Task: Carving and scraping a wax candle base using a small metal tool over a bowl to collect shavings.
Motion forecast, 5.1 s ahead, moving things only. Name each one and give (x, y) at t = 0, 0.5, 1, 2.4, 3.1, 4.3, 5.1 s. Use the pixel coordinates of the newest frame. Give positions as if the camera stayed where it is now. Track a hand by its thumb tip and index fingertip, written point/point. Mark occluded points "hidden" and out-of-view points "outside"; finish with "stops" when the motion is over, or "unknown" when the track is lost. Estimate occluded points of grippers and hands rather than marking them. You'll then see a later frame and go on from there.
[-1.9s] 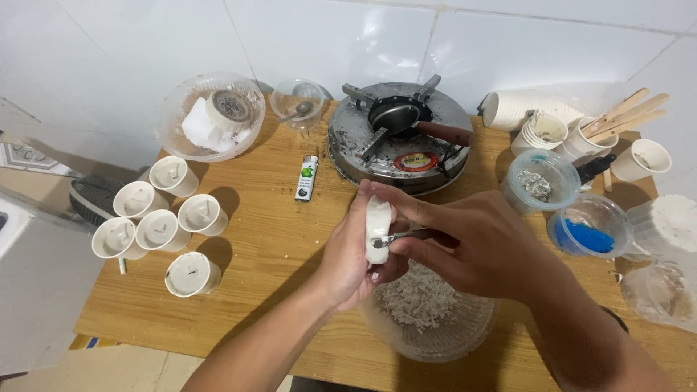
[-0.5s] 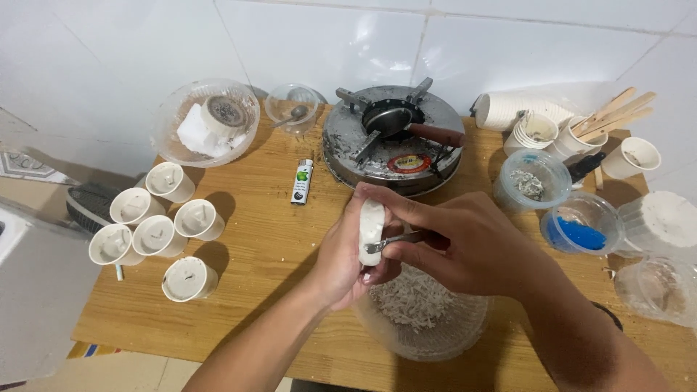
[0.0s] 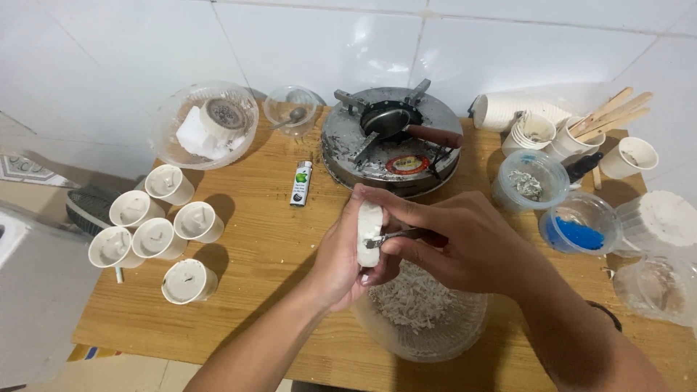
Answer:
left hand: (358, 188)/(391, 227) (356, 188)/(389, 236) (358, 189)/(392, 237) (351, 198)/(383, 213) (348, 200)/(382, 206) (353, 198)/(383, 213) (351, 193)/(378, 210)

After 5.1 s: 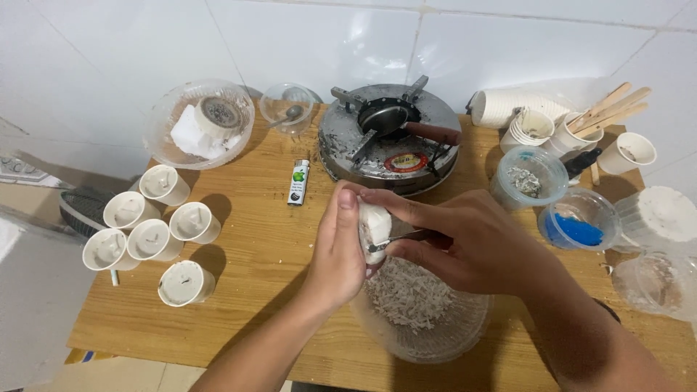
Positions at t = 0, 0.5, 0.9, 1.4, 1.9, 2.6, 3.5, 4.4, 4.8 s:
white wax disc: (375, 231) (374, 230) (373, 229) (377, 232) (380, 235) (380, 235) (379, 235) (379, 236) (366, 206)
slim metal carving tool: (401, 238) (406, 235) (408, 231) (416, 232) (415, 232) (419, 238) (419, 231) (413, 230) (450, 228)
left hand: (349, 193)/(377, 210) (348, 194)/(376, 210) (346, 194)/(372, 211) (354, 195)/(382, 210) (355, 196)/(383, 214) (357, 199)/(382, 216) (355, 203)/(382, 216) (359, 201)/(383, 217) (348, 176)/(372, 188)
right hand: (389, 251)/(363, 193) (391, 246)/(363, 196) (392, 243)/(365, 193) (399, 247)/(366, 196) (401, 245)/(370, 199) (401, 254)/(367, 200) (400, 244)/(365, 199) (403, 242)/(370, 204) (449, 237)/(434, 200)

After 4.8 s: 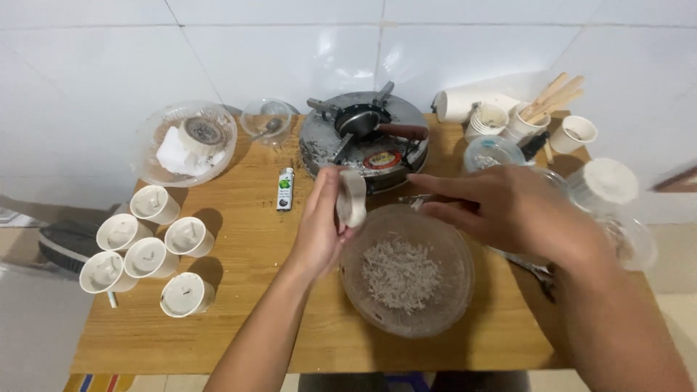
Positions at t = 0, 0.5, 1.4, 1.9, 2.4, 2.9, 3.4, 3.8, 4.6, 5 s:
white wax disc: (352, 198) (364, 191) (306, 339) (336, 250) (325, 188) (353, 192) (408, 220) (443, 269) (460, 236) (454, 241)
slim metal carving tool: (425, 200) (426, 270) (512, 386) (500, 336) (412, 248) (485, 272) (512, 290) (510, 331) stops
left hand: (333, 173)/(356, 183) (380, 212)/(371, 154) (256, 335)/(324, 308) (294, 231)/(347, 230) (295, 177)/(338, 198) (353, 197)/(364, 183) (416, 236)/(405, 212) (459, 307)/(455, 263) (271, 315)/(277, 297) (93, 329)/(93, 328)
right hand: (427, 215)/(411, 185) (453, 266)/(446, 260) (501, 335)/(474, 306) (505, 310)/(472, 292) (461, 275)/(422, 237) (535, 253)/(502, 231) (538, 311)/(546, 293) (455, 275)/(447, 241) (467, 233)/(465, 210) (462, 236)/(458, 215)

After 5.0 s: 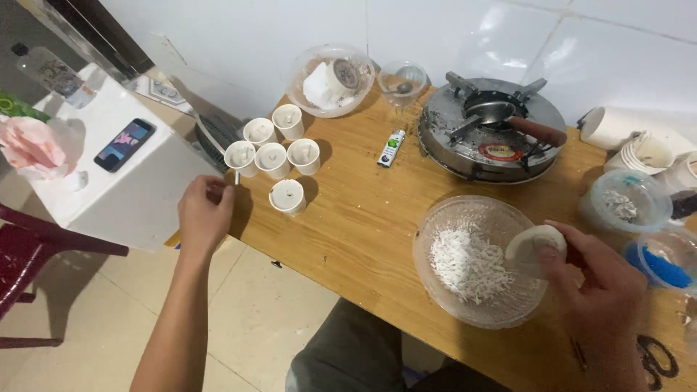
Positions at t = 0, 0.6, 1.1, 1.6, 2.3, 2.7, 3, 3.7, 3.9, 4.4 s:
white wax disc: (535, 249) (540, 249) (543, 248) (546, 249) (550, 249) (558, 245) (555, 245) stops
white cigarette: (236, 177) (237, 179) (234, 175) (235, 177) (190, 195) (165, 233) (183, 244) (217, 228) (217, 228) (211, 238)
left hand: (226, 188)/(226, 189) (241, 175)/(229, 184) (236, 179)/(225, 187) (238, 176)/(226, 183) (181, 195)/(171, 219) (153, 236)/(154, 253) (172, 246)/(175, 255) (209, 218)/(208, 226) (210, 220)/(211, 226) (200, 240)/(198, 243)
right hand: (546, 248)/(551, 228) (553, 238)/(557, 223) (552, 234)/(557, 222) (557, 233)/(559, 223) (556, 235)/(555, 226) (566, 236)/(564, 226) (561, 232)/(558, 222) stops

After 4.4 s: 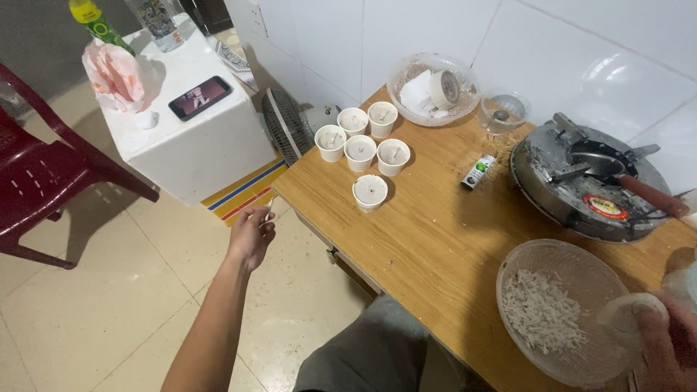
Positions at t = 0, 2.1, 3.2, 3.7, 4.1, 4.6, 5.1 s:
white wax disc: (633, 318) hidden (696, 321) (691, 325) (688, 323) outside outside
white cigarette: (269, 209) hidden hidden (310, 149) (308, 154) (306, 159) hidden
left hand: (266, 208)/(263, 211) (373, 326)/(376, 302) unknown

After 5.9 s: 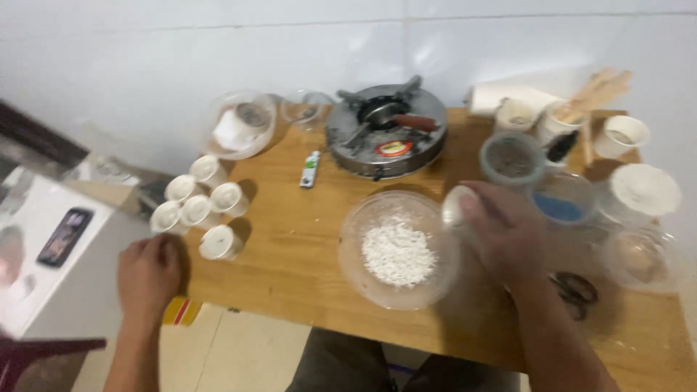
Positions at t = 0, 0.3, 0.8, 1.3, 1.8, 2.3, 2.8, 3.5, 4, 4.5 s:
white wax disc: (458, 207) (458, 211) (456, 213) (455, 214) (434, 211) (379, 160) (357, 163) (354, 171) (362, 100) (372, 27)
slim metal carving tool: (494, 279) (494, 279) (494, 279) (494, 279) (494, 279) (494, 279) (487, 271) (525, 186) (451, 21) outside
left hand: (166, 248)/(170, 240) (171, 248)/(163, 237) (177, 248)/(170, 241) (170, 255)/(168, 244) (365, 231)/(370, 196) (377, 170)/(378, 158) (353, 171)/(355, 155) (350, 181)/(356, 157) (365, 100)/(368, 88) (381, 26)/(393, 18)
right hand: (467, 199)/(466, 188) (460, 195)/(462, 184) (462, 201)/(462, 190) (459, 200)/(460, 190) (445, 199)/(445, 182) (499, 276)/(507, 284) (488, 296)/(498, 298) (512, 216)/(506, 199) (446, 70)/(438, 38) (512, 48)/outside

